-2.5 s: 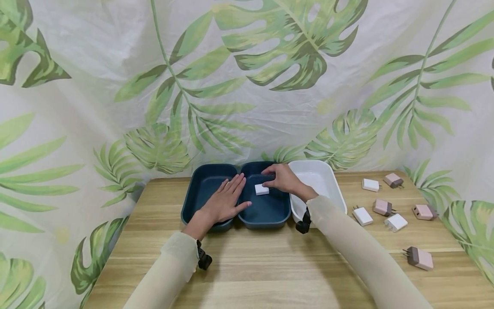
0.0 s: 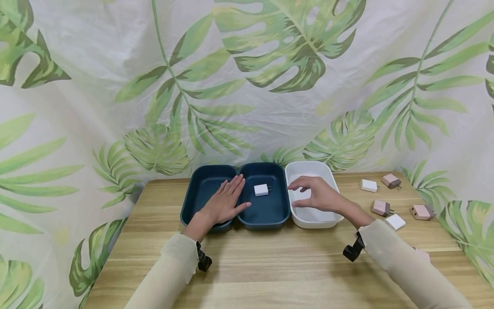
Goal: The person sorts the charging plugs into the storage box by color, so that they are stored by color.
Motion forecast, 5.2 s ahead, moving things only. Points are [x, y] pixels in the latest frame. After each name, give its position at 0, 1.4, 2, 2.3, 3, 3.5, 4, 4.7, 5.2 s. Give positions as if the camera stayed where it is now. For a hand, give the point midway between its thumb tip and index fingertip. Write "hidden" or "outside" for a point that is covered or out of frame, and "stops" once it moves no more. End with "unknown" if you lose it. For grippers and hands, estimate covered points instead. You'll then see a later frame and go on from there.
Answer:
right hand: [280, 196] [322, 203] [341, 206] [344, 210] [348, 215] stops

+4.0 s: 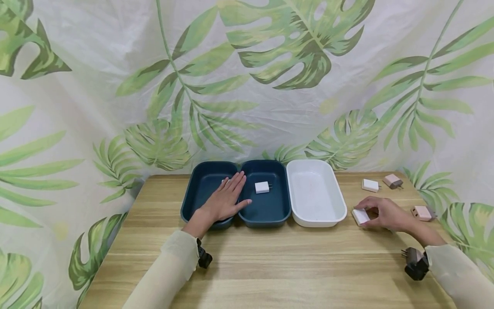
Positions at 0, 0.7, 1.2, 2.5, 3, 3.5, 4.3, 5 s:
white charging plug: [360, 216] [361, 217] [364, 214] [355, 199] [345, 195] [333, 192] [310, 191] [291, 190]
right hand: [346, 216] [347, 217] [350, 214] [343, 199] [331, 196] [318, 194] [296, 192] [278, 191]

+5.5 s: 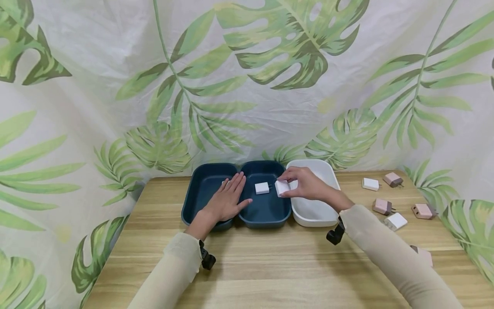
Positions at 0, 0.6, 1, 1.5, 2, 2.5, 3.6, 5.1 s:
white charging plug: [283, 188] [279, 188] [279, 188] [266, 199] stops
right hand: [269, 189] [266, 188] [266, 188] [268, 187] [269, 189] [275, 189] [299, 194] [334, 205]

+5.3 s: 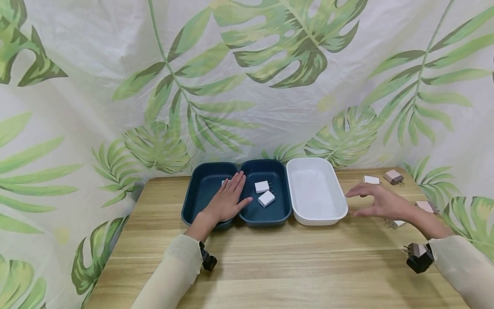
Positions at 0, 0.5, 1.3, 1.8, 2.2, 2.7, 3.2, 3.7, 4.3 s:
right hand: [339, 205] [351, 209] [370, 216] [376, 217] [379, 219] [379, 224] [379, 224] [379, 225] [378, 221]

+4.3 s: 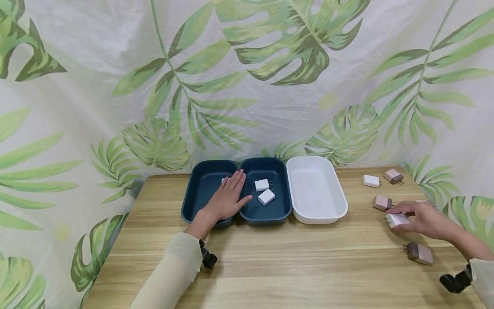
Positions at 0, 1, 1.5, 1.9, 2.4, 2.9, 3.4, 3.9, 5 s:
white charging plug: [398, 220] [391, 214] [384, 209] [375, 205] [359, 200] [346, 199] [332, 197] [320, 198] [298, 198]
right hand: [378, 220] [370, 214] [364, 209] [356, 206] [342, 201] [328, 200] [315, 198] [304, 199] [282, 199]

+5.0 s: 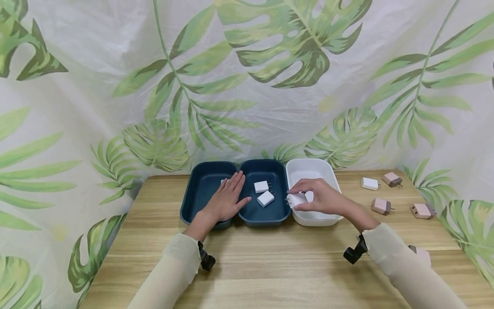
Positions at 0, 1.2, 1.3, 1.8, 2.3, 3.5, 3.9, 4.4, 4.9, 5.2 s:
white charging plug: [297, 200] [281, 200] [280, 200] [278, 200] [278, 201] [271, 216] stops
right hand: [281, 201] [265, 200] [264, 201] [263, 201] [262, 201] [271, 196] [280, 194] [293, 192] [309, 191] [318, 190]

